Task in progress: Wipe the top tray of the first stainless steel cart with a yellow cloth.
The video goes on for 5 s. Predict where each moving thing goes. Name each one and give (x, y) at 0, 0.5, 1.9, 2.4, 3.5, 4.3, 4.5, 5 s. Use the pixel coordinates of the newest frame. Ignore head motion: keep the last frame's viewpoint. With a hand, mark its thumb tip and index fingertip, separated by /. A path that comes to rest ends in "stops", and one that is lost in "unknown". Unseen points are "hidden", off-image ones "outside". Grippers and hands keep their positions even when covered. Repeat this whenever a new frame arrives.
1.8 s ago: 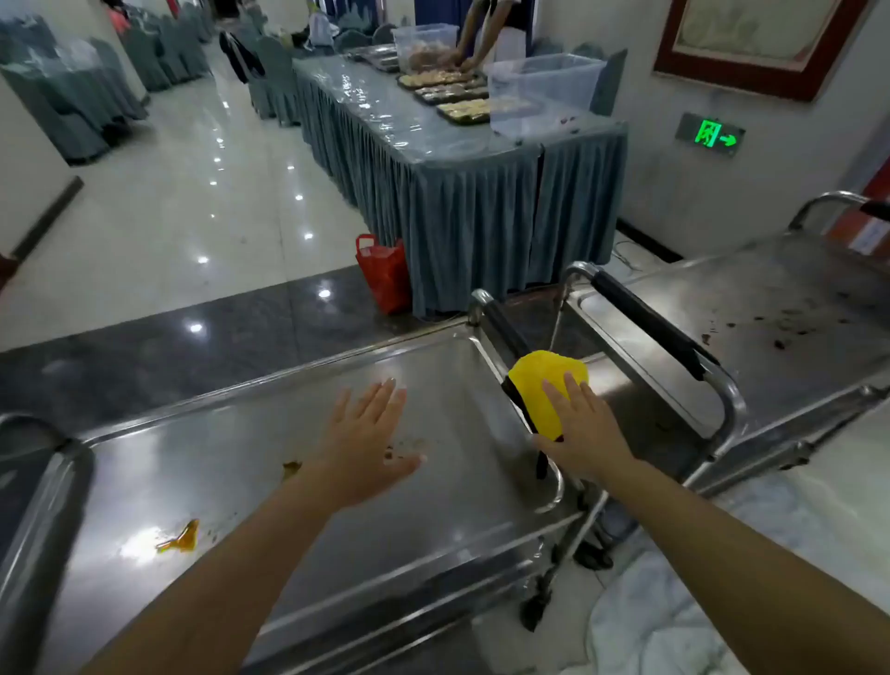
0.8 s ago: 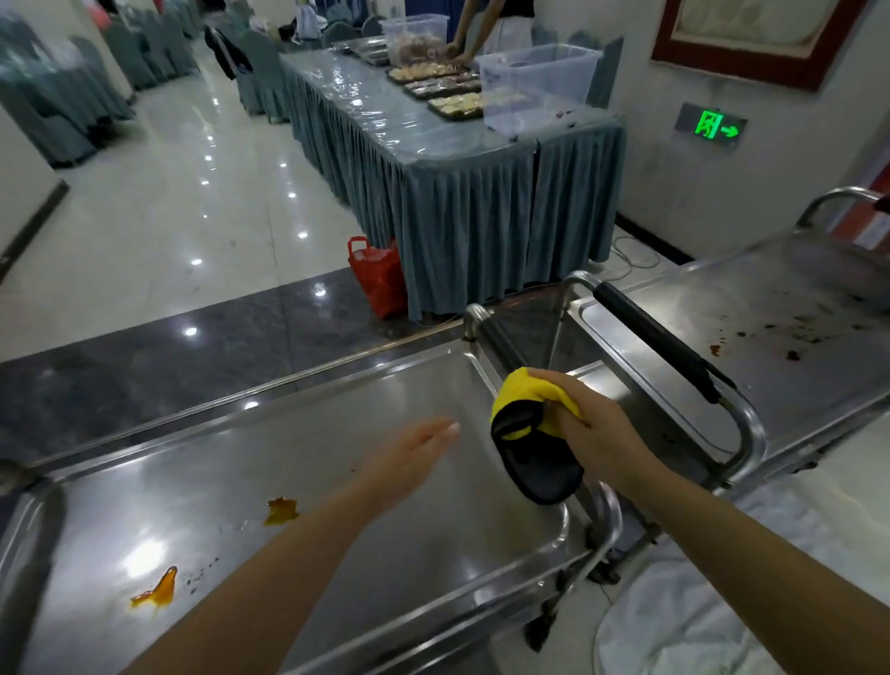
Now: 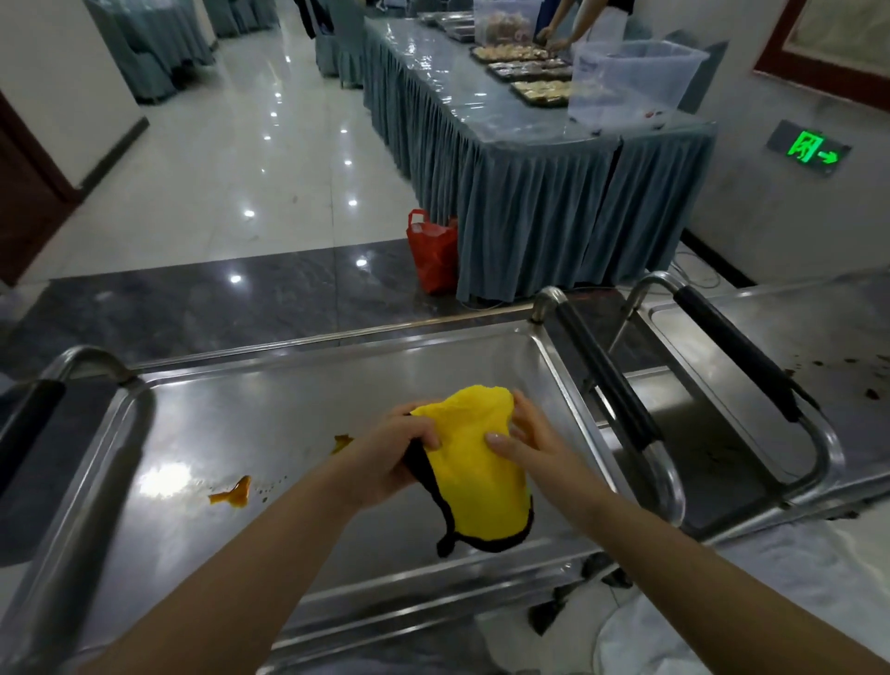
yellow cloth with black trim: (473, 466) (494, 486) (514, 488) (540, 493) (502, 401) (496, 432) (507, 445) (460, 438)
left hand: (439, 448)/(462, 418) (443, 448)/(454, 457) (462, 521)/(441, 496) (464, 526)/(441, 494) (463, 524)/(440, 489) (467, 520)/(442, 486) (445, 522)/(423, 489) (392, 538)/(365, 503)
right hand: (488, 435)/(490, 393) (527, 464)/(528, 437) (498, 505)/(500, 483) (508, 520)/(517, 492) (476, 420)/(479, 395) (478, 442)/(476, 448) (491, 466)/(485, 417) (438, 468)/(432, 431)

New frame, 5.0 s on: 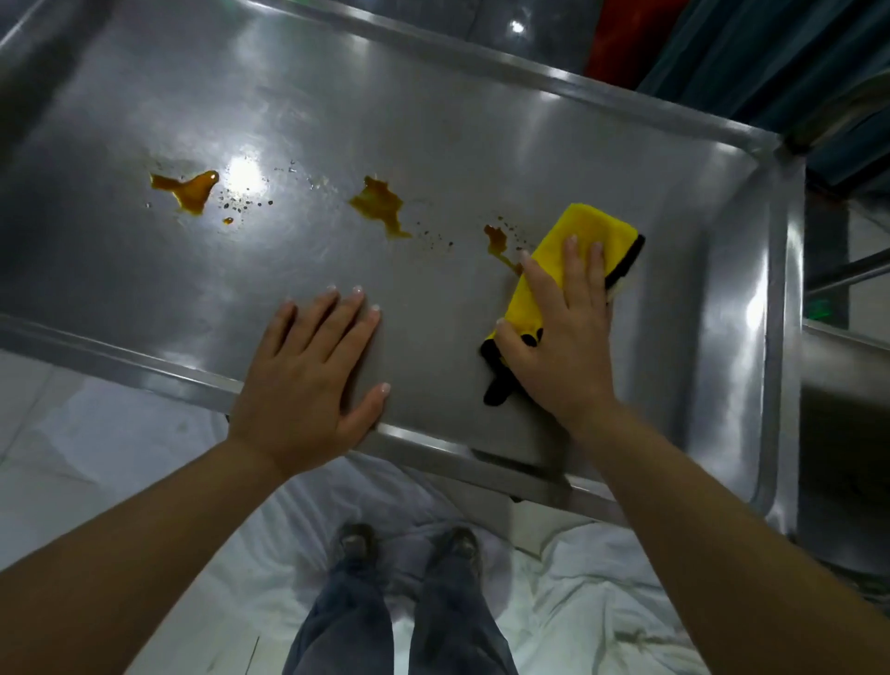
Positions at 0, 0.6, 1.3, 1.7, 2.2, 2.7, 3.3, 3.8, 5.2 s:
yellow cloth with black trim: (563, 292) (531, 130) (479, 302) (432, 233) (408, 125) (398, 88) (317, 190) (331, 164) (151, 215)
left hand: (383, 381)/(368, 310) (421, 351)/(399, 283) (362, 356)/(357, 290) (288, 345)/(291, 267) (290, 356)/(289, 277) (289, 352)/(288, 277) (286, 358)/(283, 281) (211, 305)/(199, 237) (46, 246)/(22, 190)
right hand: (502, 319)/(522, 256) (511, 150)/(493, 112) (419, 357)/(456, 267) (368, 251)/(405, 191) (376, 156)/(374, 111) (381, 120)/(368, 102) (299, 248)/(290, 225) (293, 199)/(300, 174) (120, 243)/(130, 198)

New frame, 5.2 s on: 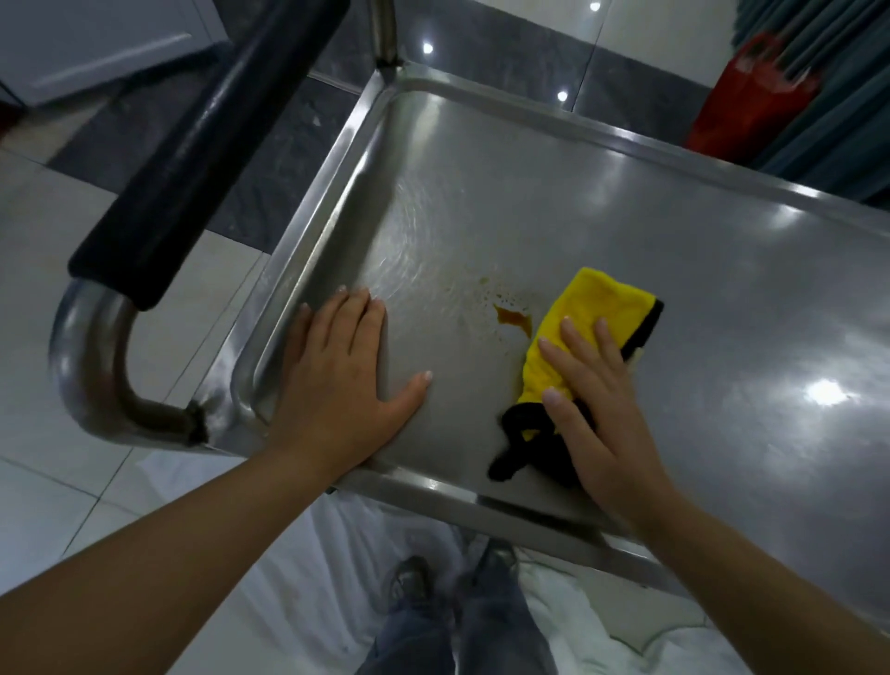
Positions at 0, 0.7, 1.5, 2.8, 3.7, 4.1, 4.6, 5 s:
yellow cloth with black trim: (581, 365) (523, 176) (429, 142) (601, 364) outside outside (738, 266) (872, 265)
left hand: (427, 371)/(376, 301) (417, 363)/(374, 300) (388, 343)/(357, 299) (425, 373)/(385, 295) (706, 388)/(666, 329) (731, 396)/(677, 333) (717, 406)/(662, 344) (721, 394)/(665, 333)
right hand: (543, 389)/(539, 338) (481, 192)/(514, 140) (411, 163)/(409, 100) (609, 410)/(591, 340) outside outside (727, 300)/(720, 248) (841, 281)/(857, 239)

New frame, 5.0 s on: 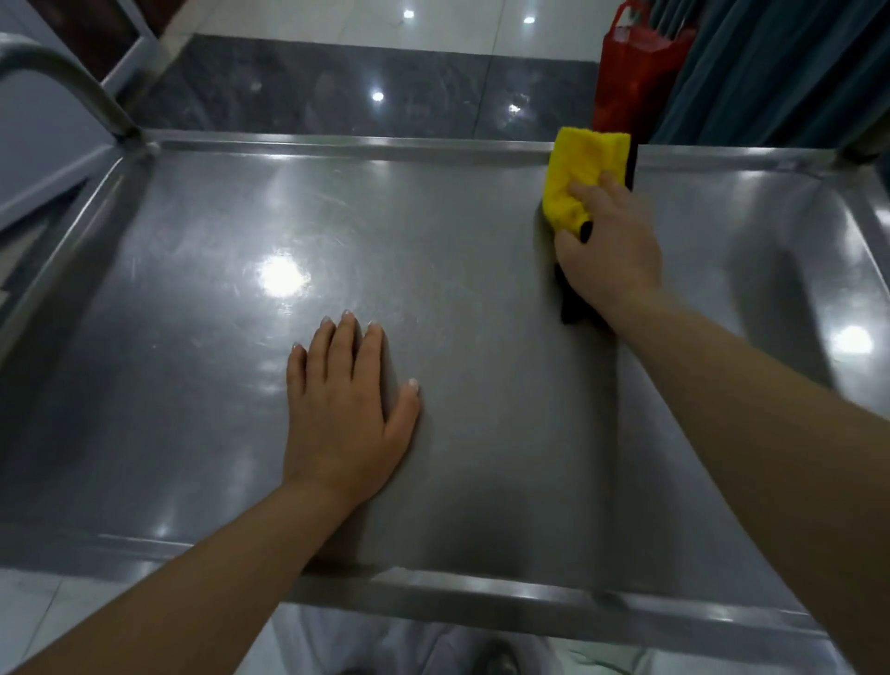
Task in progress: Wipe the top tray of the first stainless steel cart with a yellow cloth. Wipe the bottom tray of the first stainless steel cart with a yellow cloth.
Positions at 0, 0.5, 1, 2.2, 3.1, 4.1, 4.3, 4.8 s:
yellow cloth with black trim: (590, 206) (536, 484) outside (592, 476) (664, 455) (596, 362) (577, 387) (514, 457)
left hand: (409, 380)/(371, 327) (398, 388)/(369, 335) outside (497, 520)/(487, 464) (465, 507)/(434, 443) (470, 523)/(429, 444) (472, 525)/(431, 447) (469, 521)/(437, 451)
right hand: (562, 230)/(572, 183) (545, 547)/(521, 480) outside (593, 494)/(590, 464) (646, 464)/(657, 440) (582, 372)/(589, 344) (572, 401)/(565, 376) (511, 460)/(505, 437)

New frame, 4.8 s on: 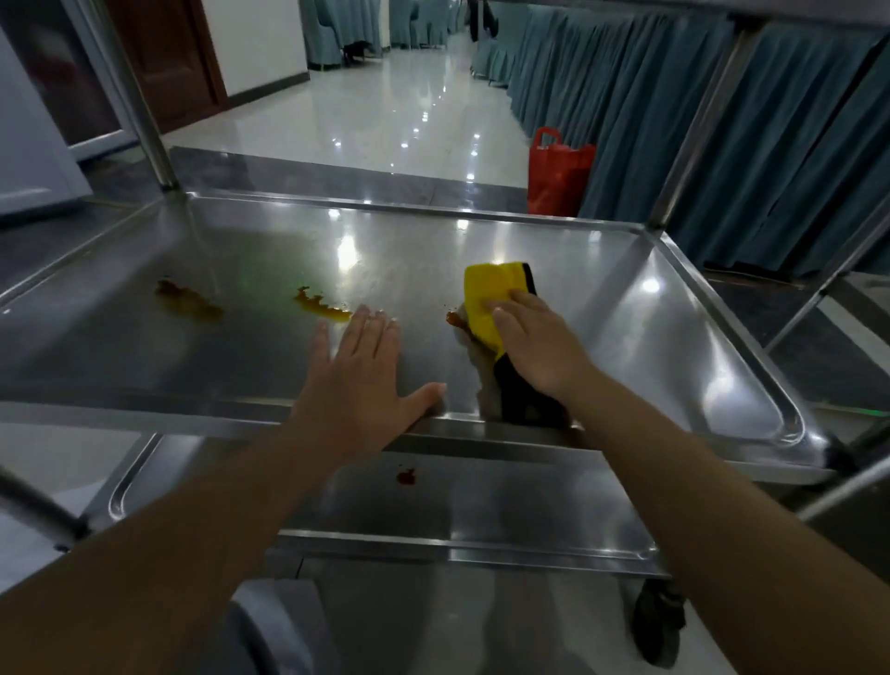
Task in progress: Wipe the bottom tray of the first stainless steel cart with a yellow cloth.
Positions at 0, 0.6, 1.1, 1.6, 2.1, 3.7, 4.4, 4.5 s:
yellow cloth with black trim: (503, 320) (507, 353) (488, 319) (454, 335) (499, 295) (464, 236) (425, 308) (417, 322)
left hand: (444, 380)/(394, 312) (363, 365)/(322, 294) (293, 364)/(277, 304) (286, 371)/(275, 315) (284, 372)/(264, 312) (352, 361)/(308, 305) (338, 385)/(295, 329) (319, 386)/(298, 335)
right hand: (500, 307)/(488, 303) (499, 361)/(491, 333) (451, 311)/(465, 307) (417, 372)/(445, 322) (463, 310)/(495, 290) (470, 243)/(454, 222) unknown

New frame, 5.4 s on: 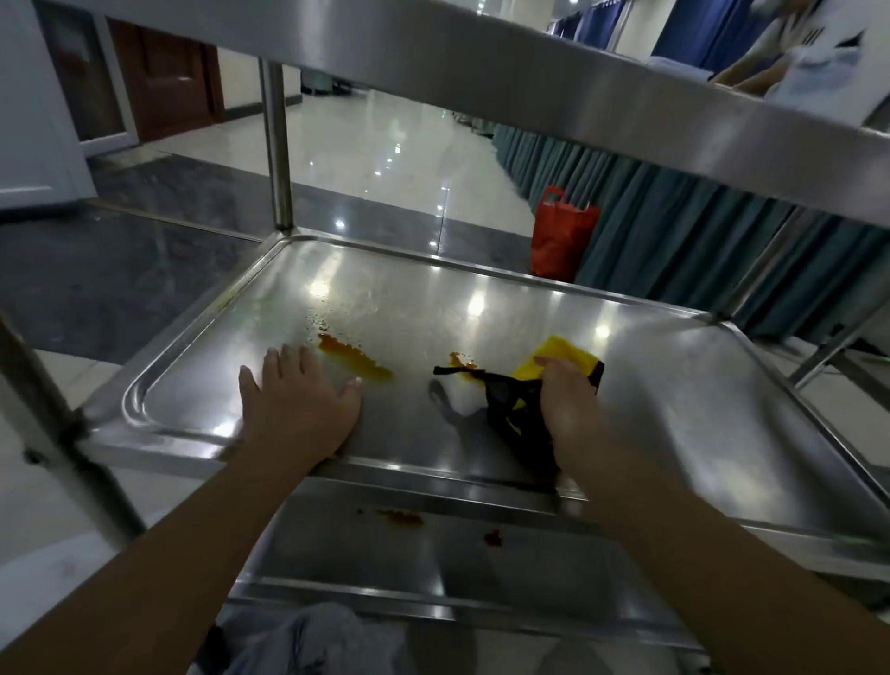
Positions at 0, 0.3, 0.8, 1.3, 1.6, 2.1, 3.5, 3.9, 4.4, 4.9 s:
yellow cloth with black trim: (545, 390) (547, 392) (511, 373) (501, 344) (535, 320) (478, 307) (476, 393) (390, 370) (377, 362) (318, 305)
left hand: (355, 379)/(303, 349) (362, 379)/(308, 355) (356, 379)/(314, 347) (367, 381)/(322, 349) (374, 378)/(326, 349) (379, 379)/(329, 355) (336, 398)/(315, 361) (328, 396)/(307, 360) (314, 402)/(278, 350) (306, 398)/(249, 337)
right hand: (543, 369)/(520, 361) (554, 414)/(530, 385) (475, 393)/(474, 363) (476, 367)/(486, 344) (515, 334)/(519, 322) (456, 293)/(479, 321) (503, 414)/(459, 354) (376, 390)/(371, 328) (391, 399)/(355, 359) (280, 324)/(273, 286)

